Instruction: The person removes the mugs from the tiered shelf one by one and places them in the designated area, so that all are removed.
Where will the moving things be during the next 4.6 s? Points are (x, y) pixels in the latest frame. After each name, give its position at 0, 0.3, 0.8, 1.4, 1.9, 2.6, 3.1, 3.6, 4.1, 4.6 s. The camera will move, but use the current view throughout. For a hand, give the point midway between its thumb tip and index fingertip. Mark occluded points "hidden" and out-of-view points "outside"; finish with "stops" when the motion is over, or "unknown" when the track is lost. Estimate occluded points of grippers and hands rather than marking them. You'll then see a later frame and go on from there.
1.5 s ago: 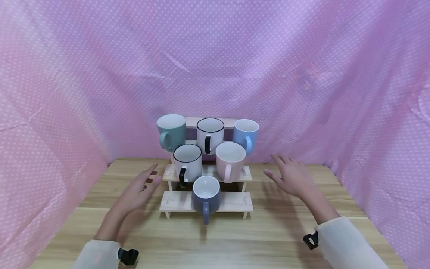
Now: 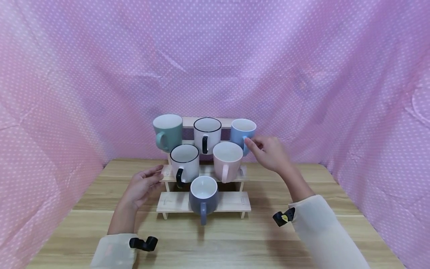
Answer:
light blue mug: (243, 134) (242, 134) (243, 134) (247, 136) (256, 137) (277, 145) (286, 156) (296, 160) (303, 165) (305, 164)
right hand: (244, 144) (242, 144) (244, 143) (255, 143) (266, 145) (285, 153) (294, 163) (302, 168) (310, 175) (312, 175)

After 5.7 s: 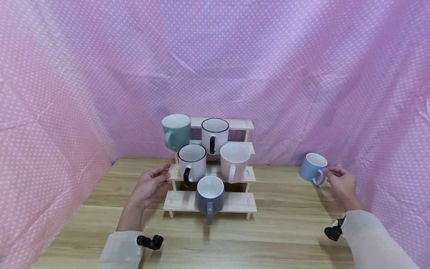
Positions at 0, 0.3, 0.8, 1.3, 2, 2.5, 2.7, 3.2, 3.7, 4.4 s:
right hand: (326, 171) (325, 159) (306, 147) (284, 139) (255, 138) (234, 142) (226, 144) (212, 148) stops

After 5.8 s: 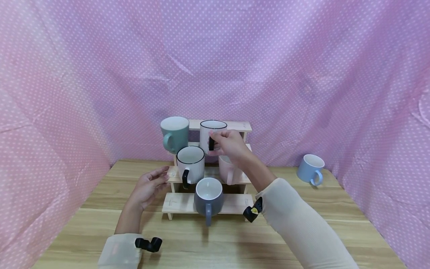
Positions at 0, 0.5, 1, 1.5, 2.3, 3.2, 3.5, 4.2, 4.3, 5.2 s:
white mug with black rim and handle: (212, 137) (212, 137) (213, 131) (221, 123) (248, 121) (282, 143) (286, 153) (286, 166) stops
right hand: (206, 136) (206, 135) (212, 131) (223, 126) (253, 125) (290, 147) (293, 156) (294, 169) (294, 170) (297, 172)

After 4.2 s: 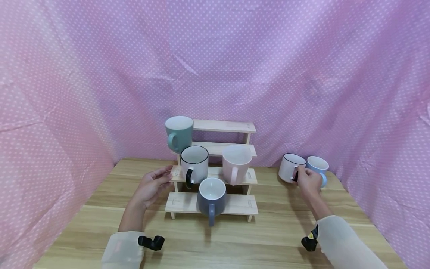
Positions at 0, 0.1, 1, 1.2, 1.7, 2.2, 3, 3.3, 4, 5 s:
right hand: (298, 171) (298, 172) (300, 174) (301, 175) (302, 175) (303, 176) (293, 148) (281, 140) (244, 137) (191, 142)

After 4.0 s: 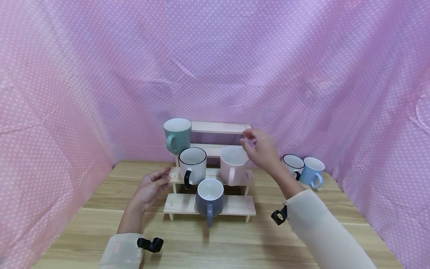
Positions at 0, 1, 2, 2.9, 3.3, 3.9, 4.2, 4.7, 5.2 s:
green mug: (177, 136) (177, 136) (177, 136) (176, 135) (177, 135) (172, 134) (173, 130) (180, 118) (204, 112)
right hand: (241, 138) (189, 143) (164, 151) (168, 148) (169, 144) (172, 140) (174, 137) (182, 126) (208, 119)

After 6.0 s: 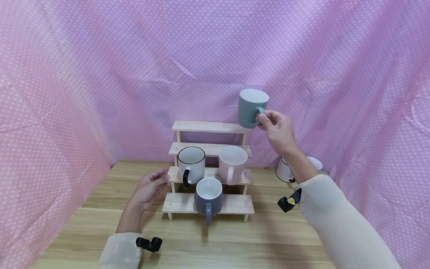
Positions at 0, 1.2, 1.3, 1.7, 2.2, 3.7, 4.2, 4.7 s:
green mug: (253, 108) (271, 139) (270, 142) (266, 153) (265, 163) stops
right hand: (258, 115) (276, 143) (275, 147) (270, 159) (269, 168) (275, 165) (267, 166) (251, 176)

